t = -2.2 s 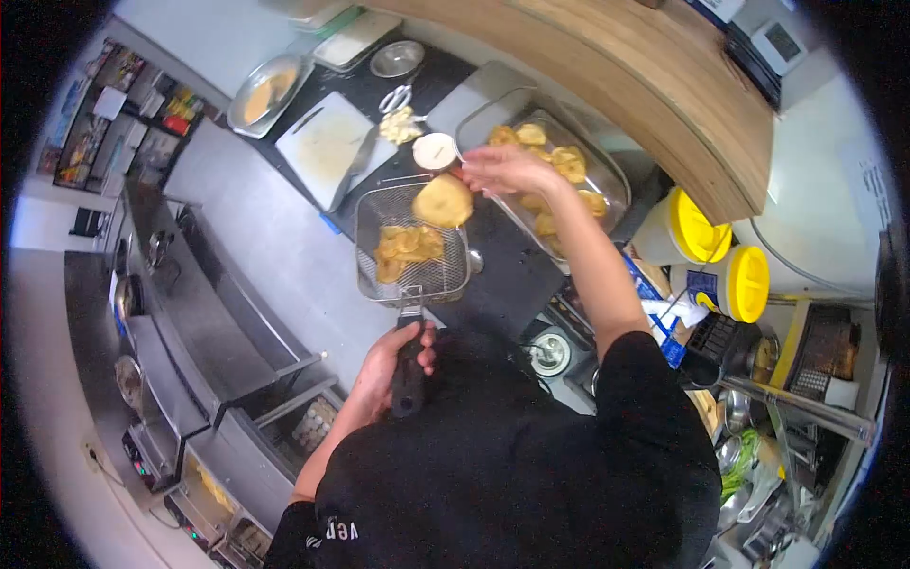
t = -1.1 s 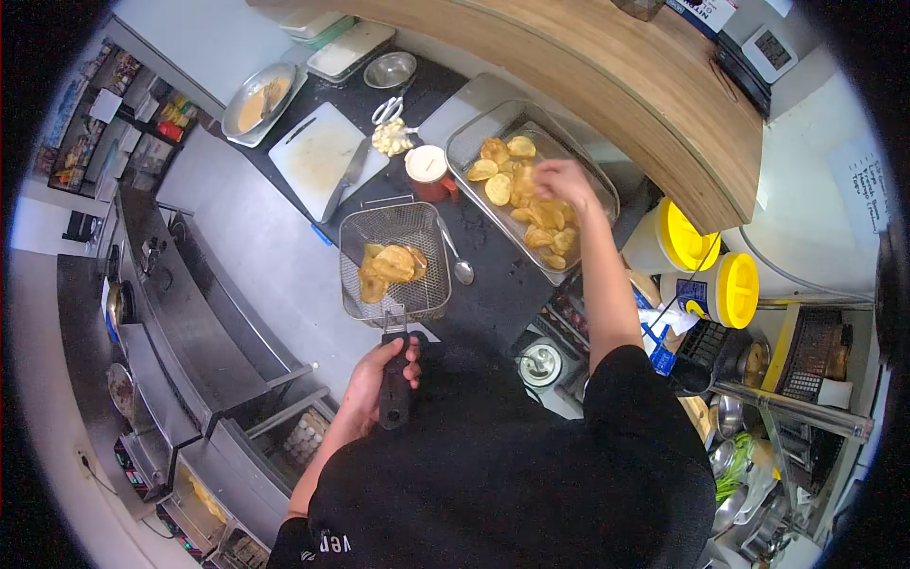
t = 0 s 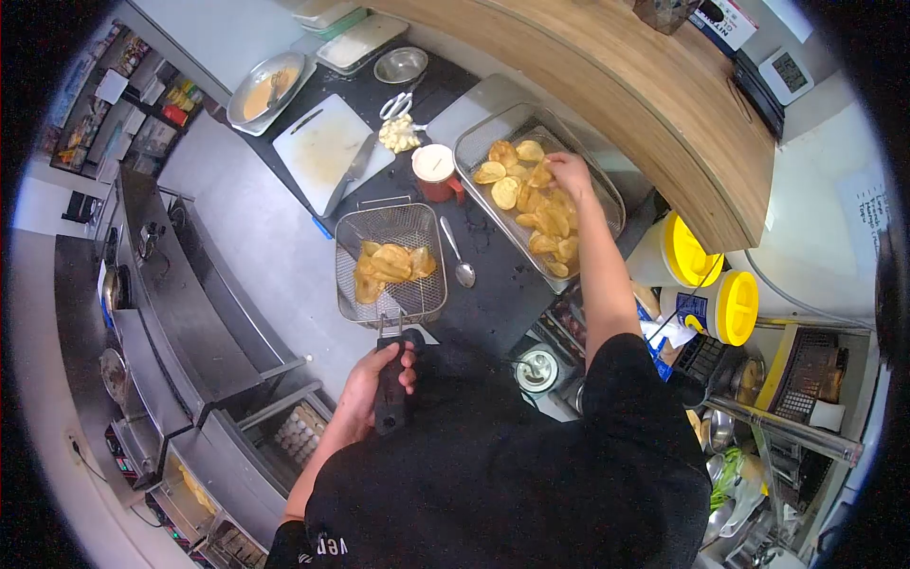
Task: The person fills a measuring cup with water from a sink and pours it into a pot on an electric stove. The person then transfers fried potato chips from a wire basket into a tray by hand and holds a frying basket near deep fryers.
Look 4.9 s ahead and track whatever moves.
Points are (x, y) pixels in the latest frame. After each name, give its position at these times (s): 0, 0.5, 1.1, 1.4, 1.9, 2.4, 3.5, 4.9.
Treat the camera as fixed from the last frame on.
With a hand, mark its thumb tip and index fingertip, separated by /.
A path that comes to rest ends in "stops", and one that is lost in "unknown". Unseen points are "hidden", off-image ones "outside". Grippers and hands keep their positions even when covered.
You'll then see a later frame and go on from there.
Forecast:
browned potato chip: (502, 152) (502, 152) (505, 140) (506, 146) (529, 145) stops
right hand: (546, 164)/(545, 159) (513, 155)/(519, 161) (509, 145)/(509, 144) (520, 148)/(521, 145) (540, 167)/(551, 169) (564, 152)/(569, 160) (533, 217)/(534, 214) (474, 227)/(467, 222)

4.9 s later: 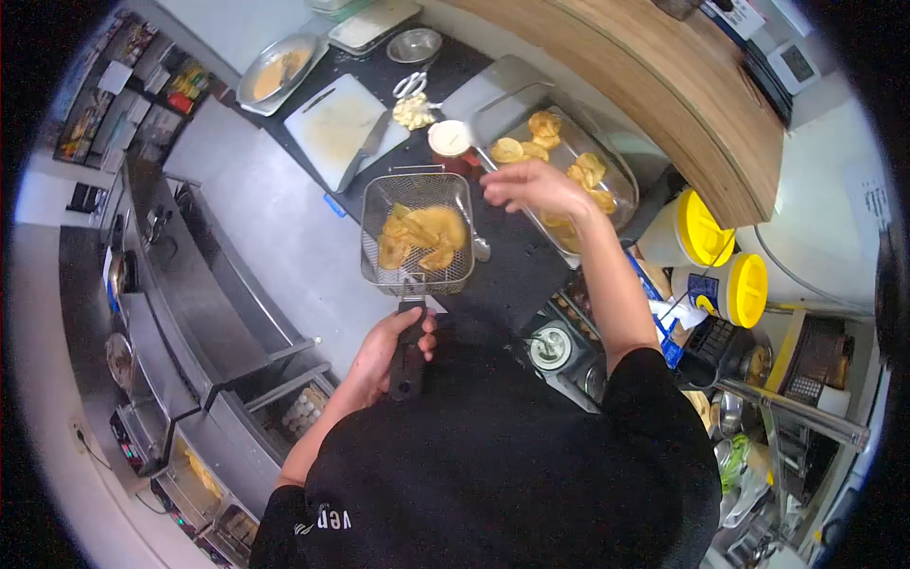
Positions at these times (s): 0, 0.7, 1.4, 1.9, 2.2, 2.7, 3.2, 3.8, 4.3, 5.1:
fried potato chip: hidden (579, 184) (449, 238) (445, 241) (450, 238) (443, 237) (443, 240) (442, 242) hidden hidden
large round potato chip: hidden hidden hidden hidden hidden hidden (571, 195) (489, 210) (439, 233) (448, 236)
right hand: (497, 194)/(488, 191) (580, 192)/(583, 186) (553, 194)/(548, 181) (568, 196)/(570, 194) (575, 182)/(575, 180) (549, 181)/(560, 177) (566, 182)/(569, 184) (507, 188)/(498, 184) (544, 186)/(561, 180) (577, 178)/(574, 171)

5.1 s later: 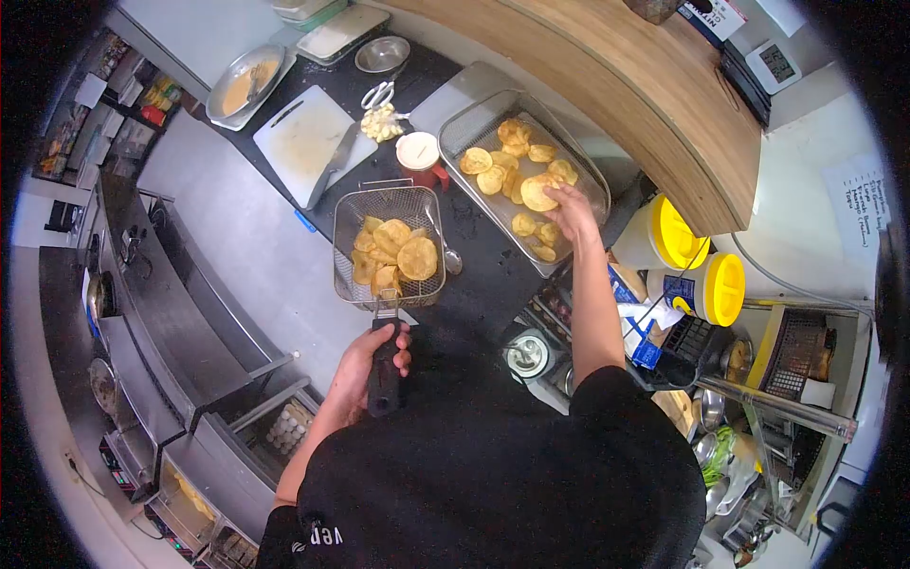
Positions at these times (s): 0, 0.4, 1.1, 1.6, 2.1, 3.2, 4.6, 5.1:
round pale potato chip: (539, 192) (538, 190) (535, 147) (535, 147) hidden hidden hidden hidden
fried potato chip: hidden hidden hidden (564, 208) (565, 201) (369, 283) stops
right hand: (548, 188)/(545, 180) (545, 187)/(545, 186) (550, 188)/(554, 173) (566, 155)/(569, 159) (558, 185)/(584, 171) (553, 212)/(557, 205) (567, 187)/(572, 197) (555, 226)/(555, 217)

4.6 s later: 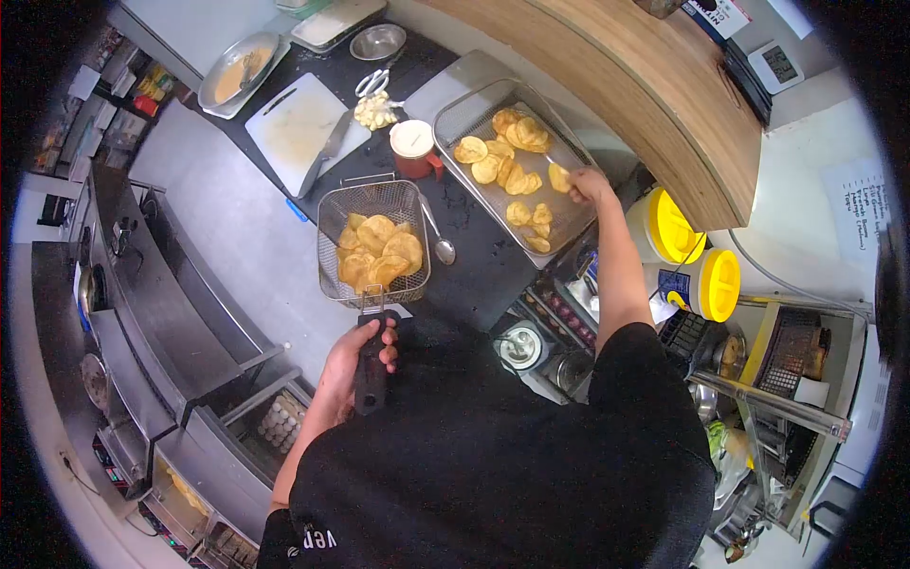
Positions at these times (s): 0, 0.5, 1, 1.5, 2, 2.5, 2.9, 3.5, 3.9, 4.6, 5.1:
wire fry basket with black handle: (373, 253) (378, 256) (376, 259) (369, 260) (372, 261) (359, 264) (314, 298) (334, 280) (356, 273) (355, 264) (362, 261)
fried potato chip: hidden (543, 223) (539, 224) (554, 206) (553, 196) hidden hidden hidden hidden hidden hidden
oval potato chip: hidden hidden hidden hidden hidden hidden hidden hidden (534, 214) (532, 220) (538, 231)
left hand: (375, 321)/(391, 323) (379, 322)/(395, 326) (377, 327)/(393, 329) (372, 328)/(389, 330) (374, 328)/(391, 332) (381, 331)/(392, 338) (359, 330)/(373, 344) (362, 344)/(372, 350) (365, 339)/(380, 344) (362, 329)/(379, 333) (368, 327)/(384, 332)
right hand: (563, 178)/(568, 189) (549, 217)/(550, 208) (542, 216)/(541, 204) (560, 200)/(559, 197) (556, 194)/(553, 189) (546, 237)/(555, 236) (553, 196)/(550, 203) (540, 207)/(541, 209) (539, 211)/(540, 208) (540, 217)/(543, 218) (544, 223)/(550, 224)

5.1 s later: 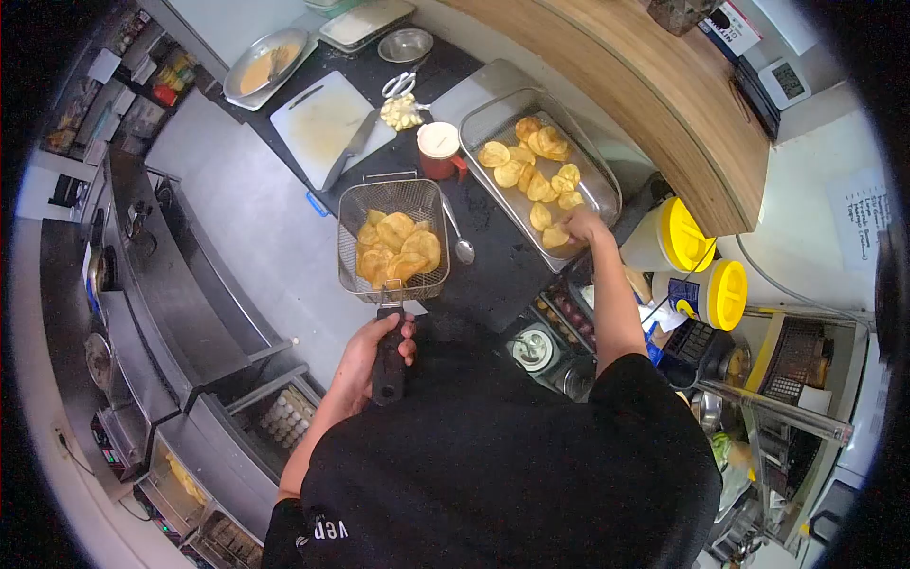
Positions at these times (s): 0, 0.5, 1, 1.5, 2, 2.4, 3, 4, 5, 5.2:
oval potato chip: (556, 236) (444, 218) hidden hidden hidden hidden hidden hidden hidden hidden
fried potato chip: hidden hidden hidden hidden (557, 177) (570, 212) (561, 235) stops
round golden potato chip: hidden hidden hidden hidden hidden hidden hidden hidden (545, 165) (535, 148)
right hand: (562, 228)/(567, 229) (514, 182)/(509, 185) (550, 177)/(555, 188) (565, 205)/(572, 211) (545, 172)/(554, 167) (572, 201)/(569, 198) (536, 182)/(532, 170) (527, 158)/(527, 149) (549, 161)/(557, 146) (541, 152)/(547, 141)

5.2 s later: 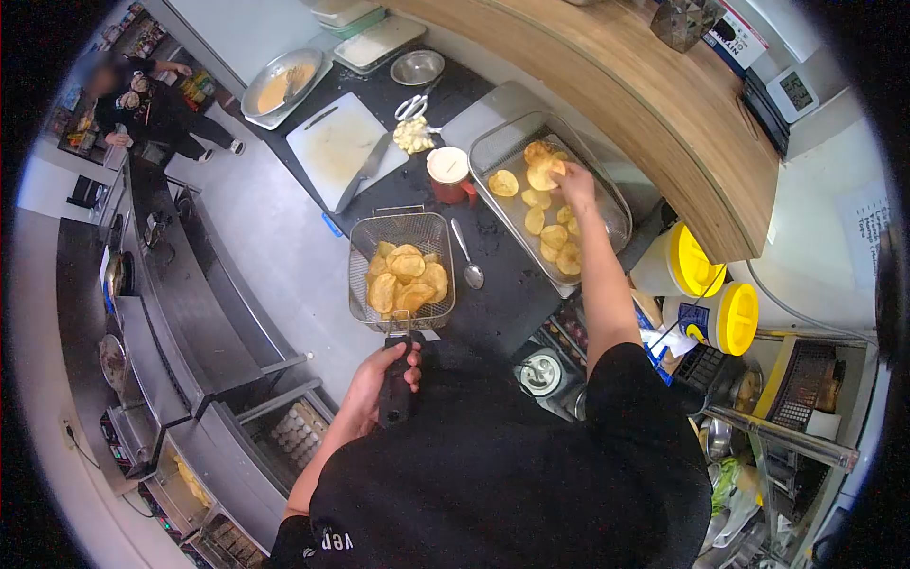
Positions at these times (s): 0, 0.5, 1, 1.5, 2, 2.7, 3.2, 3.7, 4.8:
round golden potato chip: (545, 172) (512, 163) stops
fried potato chip: hidden hidden (544, 183) (505, 192) (413, 276) (418, 274) (420, 271) hidden (408, 270)
right hand: (550, 176)/(557, 165) (537, 175)/(541, 167) (543, 186)/(545, 183) (513, 186)/(508, 178) (549, 216)/(549, 207) (555, 200)/(556, 197) (544, 219)/(549, 215) (584, 206)/(588, 205) (587, 201)/(586, 197)

